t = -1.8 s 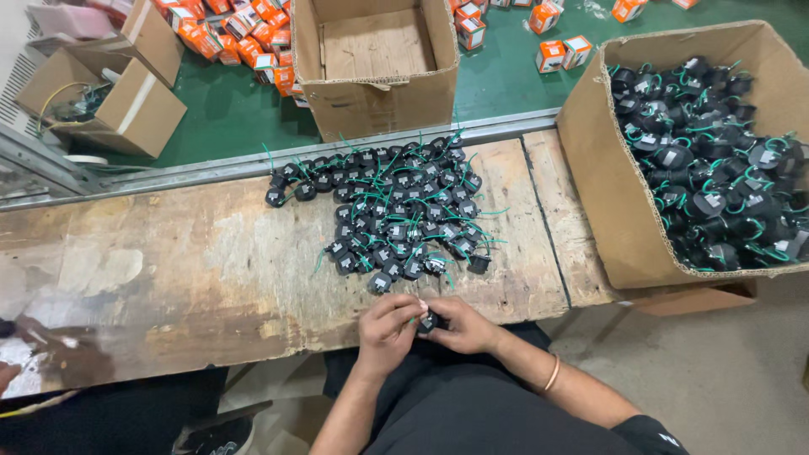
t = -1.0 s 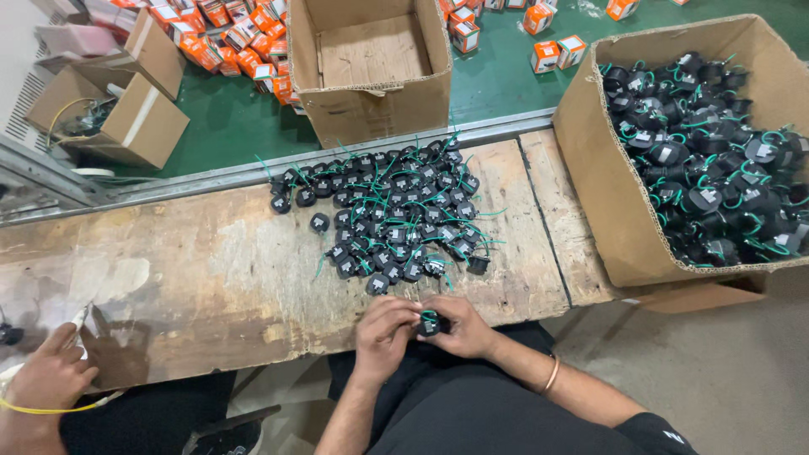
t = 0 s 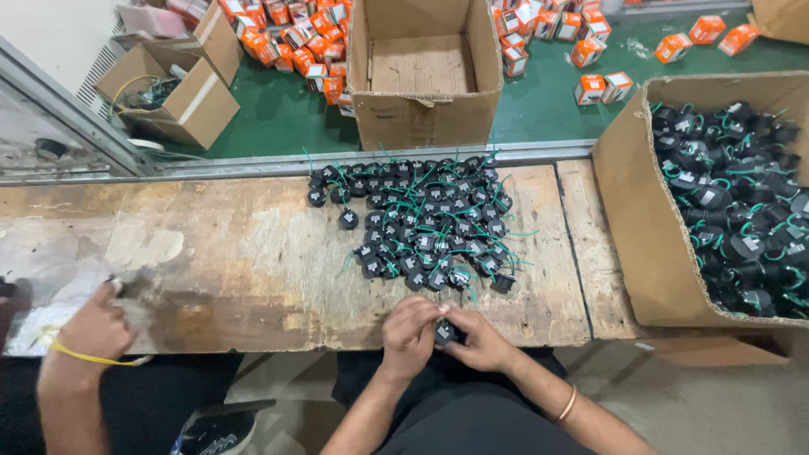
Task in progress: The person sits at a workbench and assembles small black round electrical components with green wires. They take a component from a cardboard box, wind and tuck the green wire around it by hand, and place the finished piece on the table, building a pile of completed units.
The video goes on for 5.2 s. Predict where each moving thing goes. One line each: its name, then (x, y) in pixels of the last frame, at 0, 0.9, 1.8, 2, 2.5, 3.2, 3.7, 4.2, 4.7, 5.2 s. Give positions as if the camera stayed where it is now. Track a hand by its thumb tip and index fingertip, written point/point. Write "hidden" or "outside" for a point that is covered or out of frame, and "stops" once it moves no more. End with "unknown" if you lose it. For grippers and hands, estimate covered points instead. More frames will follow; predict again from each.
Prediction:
black round component with green wire: (373, 267) (367, 269) (416, 334) (434, 332) (436, 329) (453, 336) (460, 324) (466, 328) (460, 343) (469, 344)
black round component with green wire: (365, 253) (365, 253) (365, 253) (365, 253) (365, 253) (349, 244) (338, 271) (444, 319) (440, 332) (446, 338)
left hand: (434, 312)/(441, 309) (369, 290)/(348, 265) (410, 325)/(406, 313) (427, 315)/(429, 308) (436, 316)/(419, 315) (340, 259)/(334, 248) (309, 271)/(315, 264) (406, 308)/(422, 303) (435, 326)/(424, 316) (370, 280)/(366, 256)
right hand: (441, 349)/(433, 314) (438, 351)/(425, 329) (419, 356)/(416, 317) (422, 350)/(423, 319) (421, 342)/(420, 319) (420, 360)/(436, 337) (430, 341)/(420, 306) (434, 344)/(435, 310) (431, 349)/(428, 320) (433, 363)/(428, 335)

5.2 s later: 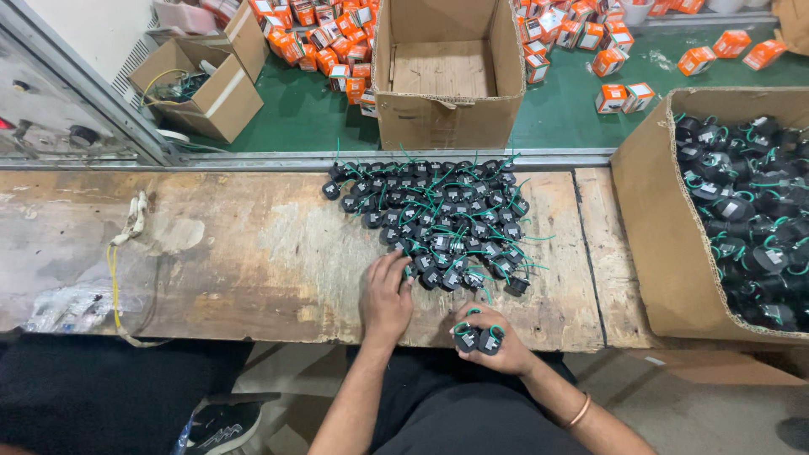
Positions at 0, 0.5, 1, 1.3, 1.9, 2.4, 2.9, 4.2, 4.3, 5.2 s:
black round component with green wire: (490, 341) (490, 337) (499, 343) (599, 353) (770, 112) hidden hidden hidden hidden hidden
black round component with green wire: (466, 337) (467, 334) (475, 339) (567, 349) hidden hidden hidden hidden hidden hidden
black round component with green wire: (402, 248) (402, 248) (402, 248) (392, 239) (390, 236) (388, 236) (397, 249) (515, 302) (515, 307) (526, 319)
black round component with green wire: (410, 270) (410, 270) (410, 270) (410, 270) (410, 270) (410, 270) (410, 270) (410, 270) (410, 270) (507, 317)
left hand: (405, 282)/(403, 261) (379, 267)/(374, 253) (381, 262)/(366, 241) (377, 258)/(364, 236) (376, 254)/(367, 233) (377, 252)/(355, 230) (378, 253)/(359, 238) (439, 253)/(433, 248) (438, 251)/(427, 240) (505, 305)/(510, 294)
right hand: (460, 355)/(456, 331) (461, 354)/(454, 329) (471, 357)/(466, 332) (575, 362)/(550, 336) (747, 127)/(793, 70) (762, 108)/(782, 83) (469, 327)/(462, 312) (491, 318)/(494, 302) (496, 319)/(491, 302) (497, 334)/(496, 301)

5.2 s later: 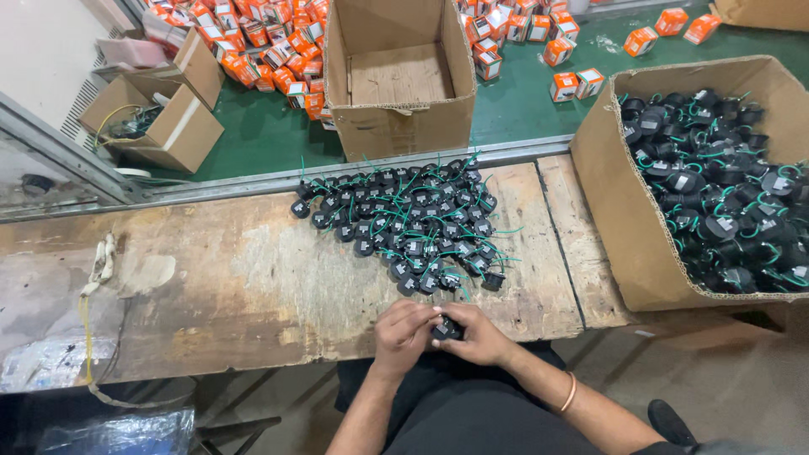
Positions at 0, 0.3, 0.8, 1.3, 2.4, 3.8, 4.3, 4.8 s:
black round component with green wire: (399, 268) (399, 268) (399, 268) (405, 278) (367, 295) (436, 342) (460, 338) (472, 340)
black round component with green wire: (363, 246) (363, 246) (363, 246) (363, 246) (363, 246) (363, 246) (362, 250) (371, 278)
left hand: (436, 318)/(437, 309) (437, 336)/(428, 330) (376, 279)/(370, 268) (405, 292)/(398, 271) (381, 291)/(361, 274) (435, 331)/(424, 330) (383, 279)/(369, 255) (379, 273)/(377, 265)
right hand: (437, 345)/(433, 314) (437, 343)/(435, 318) (435, 341)/(434, 322) (443, 347)/(435, 346) (434, 333)/(427, 321) (433, 361)/(436, 337) (449, 363)/(449, 343) (450, 364)/(460, 343)

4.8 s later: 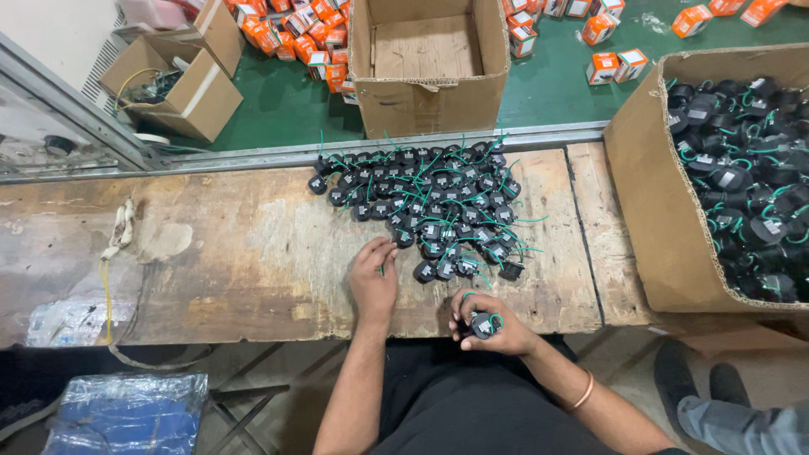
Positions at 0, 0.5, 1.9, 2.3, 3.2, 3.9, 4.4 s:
black round component with green wire: (485, 325) (482, 317) (509, 345) (636, 353) hidden hidden hidden
black round component with green wire: (383, 257) (457, 310) (484, 336) (603, 340) outside hidden hidden
black round component with green wire: (403, 236) (403, 236) (403, 236) (403, 247) (404, 271) (380, 273) (426, 316)
left hand: (393, 251)/(391, 242) (468, 299)/(460, 286) (425, 276)/(421, 252) (417, 276)/(405, 247) (415, 270)/(408, 247) (390, 269)/(383, 258) (422, 300)/(409, 291)
right hand: (461, 348)/(472, 327) (454, 329)/(455, 300) (489, 365)/(471, 340) (606, 360)/(587, 333) outside outside (503, 319)/(492, 235)

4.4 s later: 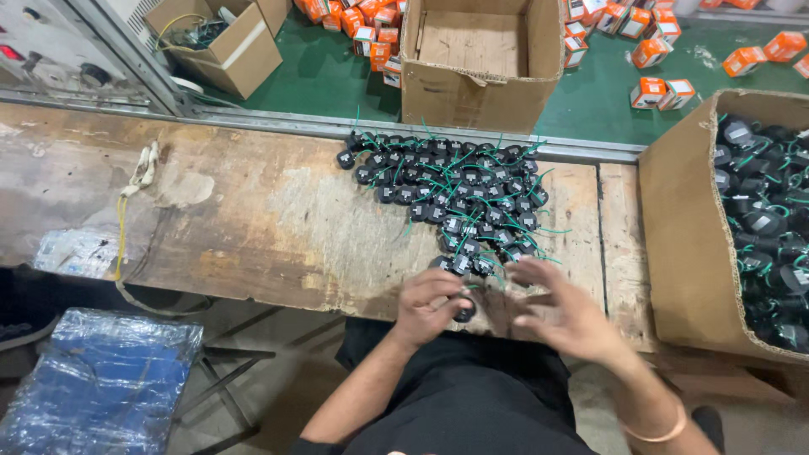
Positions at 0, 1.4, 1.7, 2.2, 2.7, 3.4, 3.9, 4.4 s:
black round component with green wire: (464, 310) (460, 324) (455, 323) (446, 334) (461, 314) (475, 319) hidden hidden
black round component with green wire: (441, 264) (441, 264) (441, 264) (428, 255) (402, 275) (460, 312) (473, 314) (489, 298)
left hand: (467, 298)/(459, 291) (244, 340)/(311, 337) (302, 327)/(324, 330) (429, 293)/(425, 257) (402, 277)/(391, 264) (459, 314)/(446, 302) (435, 241)/(442, 220) (398, 233)/(401, 222)
right hand: (522, 322)/(525, 262) (450, 338)/(452, 318) (443, 336)/(445, 316) (436, 354)/(433, 331) (446, 318)/(442, 284) (449, 333)/(455, 301) (459, 325)/(453, 301) (481, 312)/(480, 289)

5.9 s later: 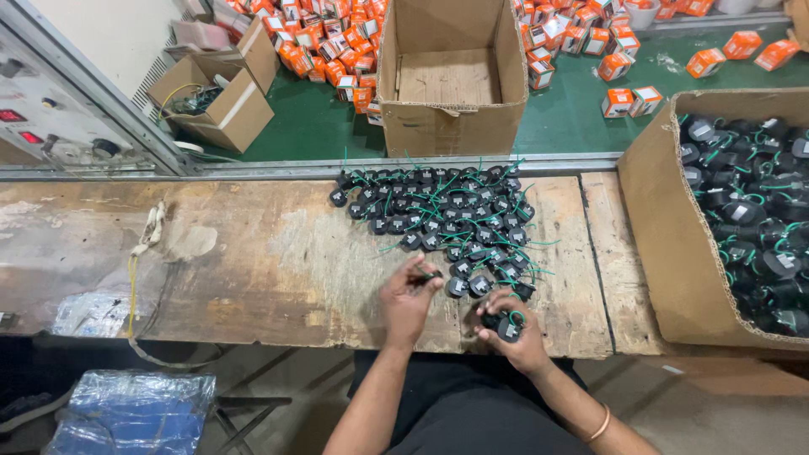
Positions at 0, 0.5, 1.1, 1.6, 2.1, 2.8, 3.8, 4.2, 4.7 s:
black round component with green wire: (423, 278) (482, 318) (475, 320) (469, 335) (763, 161) hidden hidden hidden hidden
black round component with green wire: (509, 329) (501, 324) (496, 326) (479, 345) (778, 175) hidden hidden hidden hidden
black round component with green wire: (456, 287) (456, 287) (456, 287) (456, 287) (456, 287) (454, 289) (462, 317) (470, 322) (475, 322)
black round component with green wire: (431, 241) (431, 241) (431, 241) (431, 241) (431, 241) (431, 241) (431, 241) (427, 240) (434, 267)
left hand: (443, 280)/(433, 269) (468, 312)/(468, 303) (458, 313)/(455, 298) (458, 332)/(456, 323) (417, 289)/(415, 281) (444, 308)/(432, 292) (458, 310)/(448, 305) (424, 266)/(422, 250) (426, 275)/(422, 254)
right hand: (478, 333)/(489, 316) (475, 331)/(482, 302) (468, 335)/(476, 305) (455, 346)/(461, 321) (693, 206)/(704, 176) (689, 240)/(691, 218) (448, 329)/(451, 314) (444, 334)/(444, 307) (454, 329)/(452, 305)

